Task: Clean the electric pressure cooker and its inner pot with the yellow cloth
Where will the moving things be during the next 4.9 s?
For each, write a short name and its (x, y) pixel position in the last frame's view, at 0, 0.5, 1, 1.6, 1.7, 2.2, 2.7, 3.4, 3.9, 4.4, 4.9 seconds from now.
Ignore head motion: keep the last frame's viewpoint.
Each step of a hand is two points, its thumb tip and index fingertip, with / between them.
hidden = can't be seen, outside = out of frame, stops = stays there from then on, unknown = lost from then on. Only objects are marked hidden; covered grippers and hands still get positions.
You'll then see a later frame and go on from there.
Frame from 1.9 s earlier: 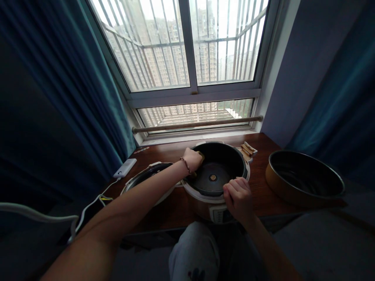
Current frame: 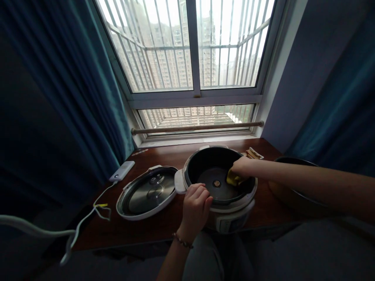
yellow and dark grey cloth: (233, 178) (210, 155) (238, 175) (228, 199) (235, 194) (231, 158) (236, 173) (246, 207) (241, 171) (218, 155) (216, 151)
right hand: (225, 167)/(233, 170) (217, 158)/(217, 161) (238, 172)/(239, 173) (217, 191)/(231, 197) (224, 189)/(237, 190) (227, 157)/(230, 157) unknown

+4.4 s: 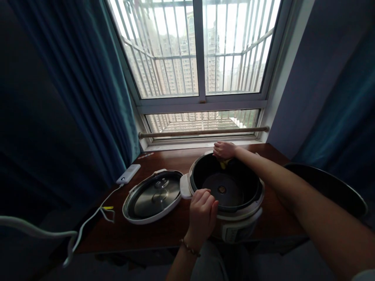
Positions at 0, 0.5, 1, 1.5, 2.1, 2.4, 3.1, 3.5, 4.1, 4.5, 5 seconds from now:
yellow and dark grey cloth: (224, 160) (221, 156) (249, 181) (230, 213) (217, 202) (215, 201) (200, 173) (208, 161) (213, 162) (202, 172) (202, 189)
left hand: (215, 201)/(216, 208) (215, 202)/(217, 209) (215, 202)/(217, 209) (215, 201)/(219, 203) (226, 211)/(230, 195) (231, 220)/(233, 206) (194, 181)/(201, 175) (205, 163)/(212, 164) (207, 162)/(211, 163) (199, 174)/(205, 172) (207, 203)/(213, 187)
right hand: (214, 155)/(217, 153) (220, 145)/(223, 149) (246, 169)/(251, 175) (232, 190)/(237, 199) (245, 189)/(239, 187) (243, 195)/(240, 199) stops

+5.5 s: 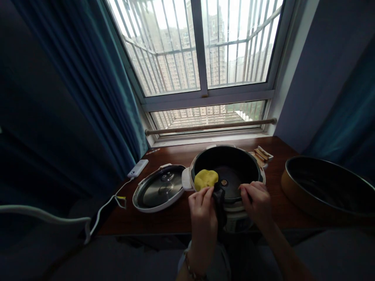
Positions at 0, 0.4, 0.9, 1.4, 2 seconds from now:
yellow and dark grey cloth: (209, 185) (222, 193) (206, 184) (211, 188) (223, 196)
left hand: (211, 200)/(215, 188) (236, 209)/(240, 196) (202, 200)/(208, 191) (211, 208)/(217, 199) (212, 215)/(221, 206)
right hand: (242, 188)/(240, 193) (243, 188)/(241, 193) (243, 189)/(240, 194) (243, 188)/(240, 193) (222, 210)/(216, 194)

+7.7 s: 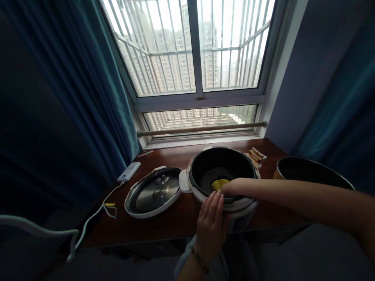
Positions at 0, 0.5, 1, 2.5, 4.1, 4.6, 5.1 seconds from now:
yellow and dark grey cloth: (213, 175) (205, 171) (218, 164) (268, 201) stops
electric pressure cooker body: (223, 187) (223, 187) (223, 187) (225, 180) stops
copper-coloured inner pot with black lining: (312, 182) (312, 182) (312, 182) (312, 182) (315, 186) (357, 181) (310, 130)
left hand: (226, 214)/(224, 197) (224, 214)/(223, 197) (222, 218)/(220, 200) (210, 209)/(192, 188) (278, 173)/(286, 173) (281, 163)/(299, 164) (197, 115)/(235, 110)

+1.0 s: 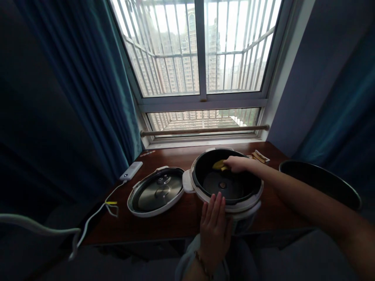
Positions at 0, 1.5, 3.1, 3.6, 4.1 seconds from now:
yellow and dark grey cloth: (221, 165) (270, 205) stops
electric pressure cooker body: (226, 190) (228, 182) stops
copper-coloured inner pot with black lining: (318, 190) (318, 190) (318, 191) (361, 186) (316, 134)
left hand: (225, 219)/(224, 201) (212, 210)/(195, 189) (281, 176)/(289, 177) (284, 166)/(303, 168) (207, 117)/(243, 113)
right hand: (230, 169)/(227, 169) (234, 213)/(255, 197) (349, 190)/(345, 188) unknown

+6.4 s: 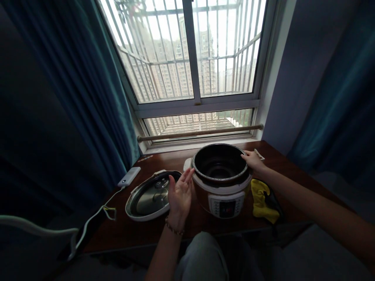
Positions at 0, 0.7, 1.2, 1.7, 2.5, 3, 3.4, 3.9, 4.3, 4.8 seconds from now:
yellow and dark grey cloth: (265, 201) (265, 201) (265, 201) (265, 201) (265, 201) (268, 202) (272, 202) (272, 202) (273, 201) (271, 196)
left hand: (171, 174)/(190, 168) (175, 175)/(192, 169) (181, 172)/(182, 168) (185, 171)/(184, 166) (199, 200)/(186, 187) (218, 249)/(214, 226) stops
right hand: (241, 156)/(237, 154) (240, 158)/(241, 157) (260, 163)/(268, 155) (256, 161)/(253, 161) (260, 173)/(263, 166) (269, 192)/(270, 193) (280, 191)/(277, 189) (277, 190)/(276, 188) (274, 182)/(273, 180) (263, 186)/(266, 180)

